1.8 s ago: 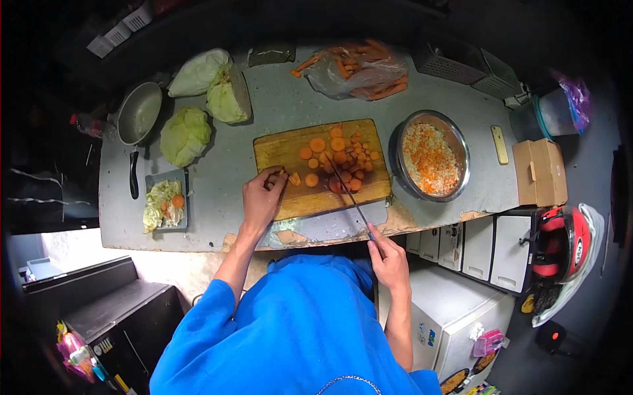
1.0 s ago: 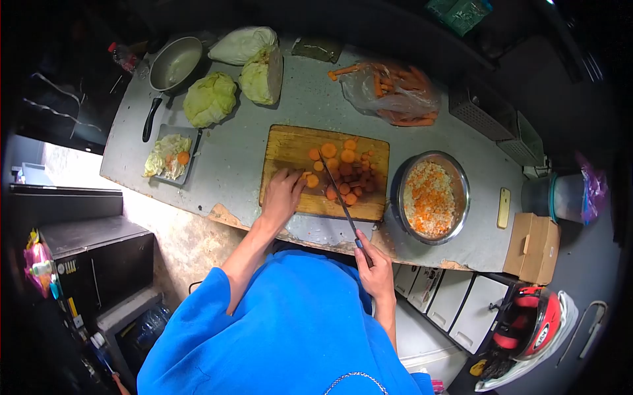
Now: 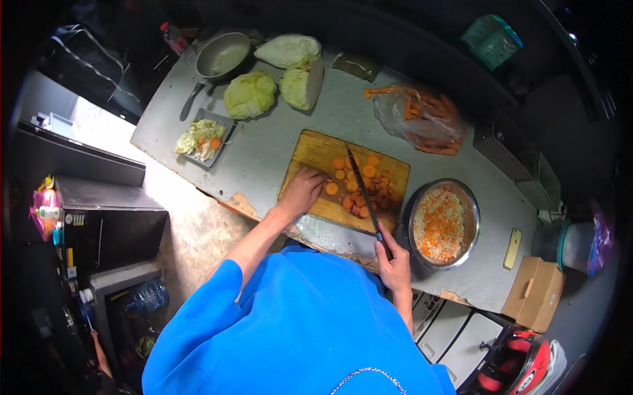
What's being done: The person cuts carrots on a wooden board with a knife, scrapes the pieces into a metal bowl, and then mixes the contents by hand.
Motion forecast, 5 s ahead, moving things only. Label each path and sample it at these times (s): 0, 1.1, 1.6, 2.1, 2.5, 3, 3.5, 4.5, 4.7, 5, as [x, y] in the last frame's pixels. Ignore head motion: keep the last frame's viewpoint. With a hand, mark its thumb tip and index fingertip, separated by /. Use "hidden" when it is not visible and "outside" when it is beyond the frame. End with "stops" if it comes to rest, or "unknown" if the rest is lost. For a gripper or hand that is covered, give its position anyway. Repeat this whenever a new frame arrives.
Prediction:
kitchen knife with dark blade: [367, 199] [343, 190] [344, 202] [344, 202] [344, 202] [344, 202] [344, 202] [342, 191] [342, 190] [346, 194]
smartphone with yellow back: [512, 248] [512, 248] [512, 248] [515, 244] [524, 236] [526, 248] [521, 239] [513, 245] stops
left hand: [323, 184]/[326, 177] [320, 185]/[328, 179] [325, 191]/[336, 186] [317, 175]/[325, 169] [312, 171]/[316, 164] [305, 169]/[311, 161] [310, 173]/[314, 166] [325, 187]/[328, 172] [327, 188]/[332, 176] [328, 186]/[333, 178]
right hand: [376, 243]/[381, 222] [346, 226]/[357, 214] [452, 273]/[450, 270] [510, 243]/[523, 244] [524, 237]/[529, 239] [536, 241]/[523, 237] [517, 235]/[524, 236] [351, 227]/[365, 212] [344, 231]/[360, 215] [350, 235]/[361, 223]

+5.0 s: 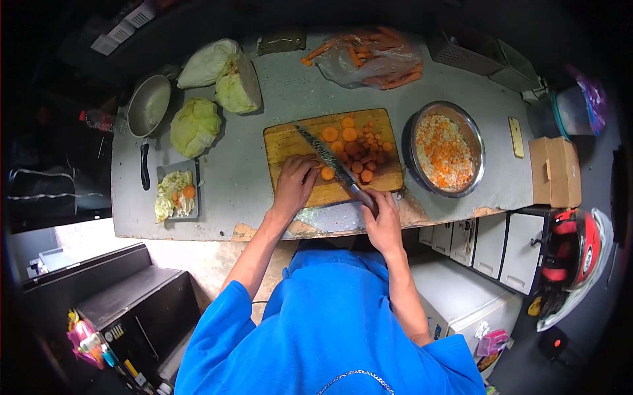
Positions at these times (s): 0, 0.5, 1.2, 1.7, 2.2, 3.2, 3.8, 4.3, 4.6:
kitchen knife with dark blade: [338, 169] [361, 190] [337, 201] [336, 200] [334, 199] [328, 194] [324, 200] stops
left hand: [317, 171]/[318, 161] [312, 181]/[311, 168] [298, 185]/[292, 173] [308, 182]/[299, 163] [310, 179]/[307, 170] [305, 181]/[306, 172] stops
right hand: [364, 207]/[368, 190] [376, 241]/[377, 228] [359, 239]/[356, 222] [357, 238]/[353, 222] [353, 240]/[351, 218] [345, 236]/[344, 218] [341, 239]/[338, 220] [338, 238]/[336, 222] [336, 240]/[335, 223]

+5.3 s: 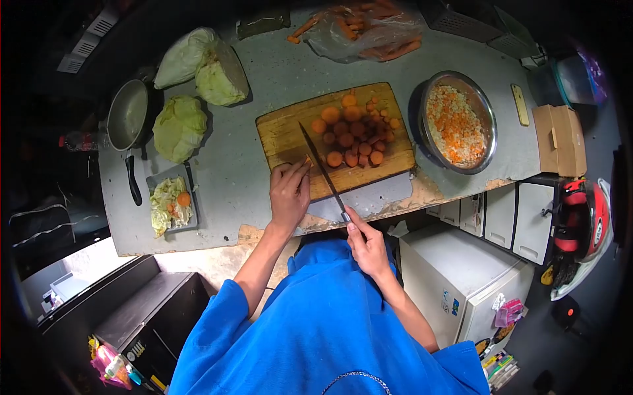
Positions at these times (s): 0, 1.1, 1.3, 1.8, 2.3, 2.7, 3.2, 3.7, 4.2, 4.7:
kitchen knife with dark blade: [328, 180] [327, 177] [321, 181] [314, 172] [315, 176] [316, 175] [314, 178] [321, 183] [386, 184] [378, 181]
left hand: [306, 174]/[307, 164] [304, 174]/[304, 167] [304, 174]/[304, 167] [303, 174]/[304, 166] [301, 175]/[302, 167] [300, 175]/[301, 167] [301, 176]/[301, 170] [301, 171]/[296, 156] [326, 168]/[326, 150] [333, 169]/[332, 153]
right hand: [348, 226]/[344, 207] [344, 226]/[343, 207] [341, 231]/[339, 210] [337, 218]/[335, 199] [338, 227]/[336, 206] [338, 223]/[336, 207] [335, 230]/[333, 213] [346, 224]/[340, 207] [406, 222]/[395, 203] [401, 226]/[393, 204]

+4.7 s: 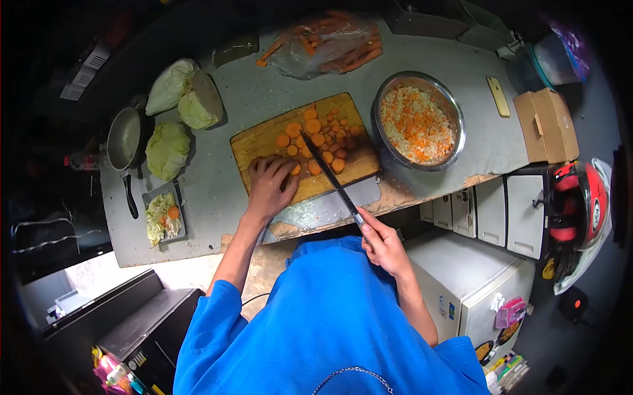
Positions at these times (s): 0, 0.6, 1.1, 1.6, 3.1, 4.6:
kitchen knife with dark blade: [337, 186] [320, 193] [324, 195] [322, 195] [319, 191] [316, 192]
round carrot slice: [295, 169] [294, 182] stops
left hand: [296, 178]/[294, 164] [299, 189]/[290, 180] [304, 187]/[296, 180] [302, 188]/[295, 182] stops
right hand: [362, 227]/[355, 207] [356, 229]/[346, 210] [361, 230]/[351, 212] [363, 232]/[351, 212] [356, 220]/[349, 206] [348, 225]/[340, 212]

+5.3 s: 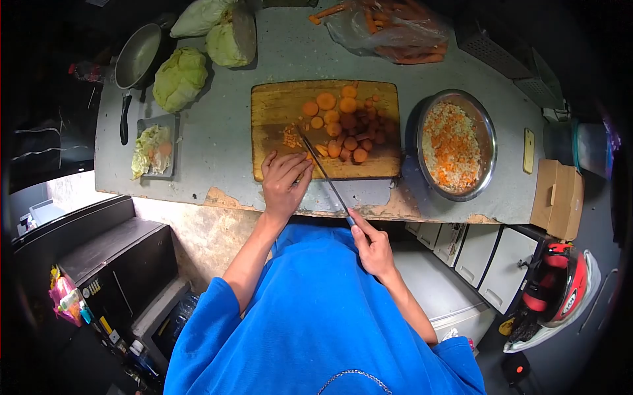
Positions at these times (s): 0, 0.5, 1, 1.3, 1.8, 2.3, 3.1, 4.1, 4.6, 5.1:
kitchen knife with dark blade: [328, 181] [328, 172] [326, 182] [321, 172] [322, 178] [321, 176] [376, 167] [379, 170] [337, 189] [341, 183]
round carrot slice: [310, 157] [309, 156] [311, 155] [312, 152] [310, 153] [316, 150] [323, 155] [311, 156] stops
left hand: [310, 168]/[309, 161] [309, 169]/[308, 162] [308, 167]/[307, 163] [307, 169]/[307, 164] [306, 168]/[305, 164] [306, 168]/[306, 164] [333, 162]/[321, 140] [309, 164]/[311, 149] [309, 166]/[303, 149] [309, 165]/[308, 153]
right hand: [353, 228]/[349, 211] [349, 217]/[345, 198] [347, 228]/[344, 209] [344, 214]/[343, 194] [343, 225]/[341, 205] [345, 220]/[342, 202] [386, 218]/[382, 197] [390, 223]/[387, 200] [362, 236]/[358, 217] [366, 231]/[360, 213]

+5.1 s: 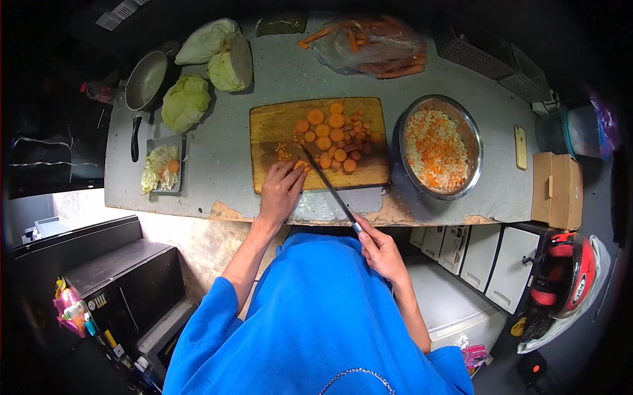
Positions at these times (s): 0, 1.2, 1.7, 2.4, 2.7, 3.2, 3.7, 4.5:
kitchen knife with dark blade: [333, 192] [324, 193] [320, 184] [316, 183] [312, 174] [309, 176] [313, 172] [307, 173]
right hand: [359, 234]/[353, 219] [347, 234]/[344, 215] [342, 224]/[338, 209] [340, 221]/[335, 204] [332, 217]/[330, 199] [333, 217]/[329, 200] [333, 214]/[331, 196] [329, 212]/[326, 196]

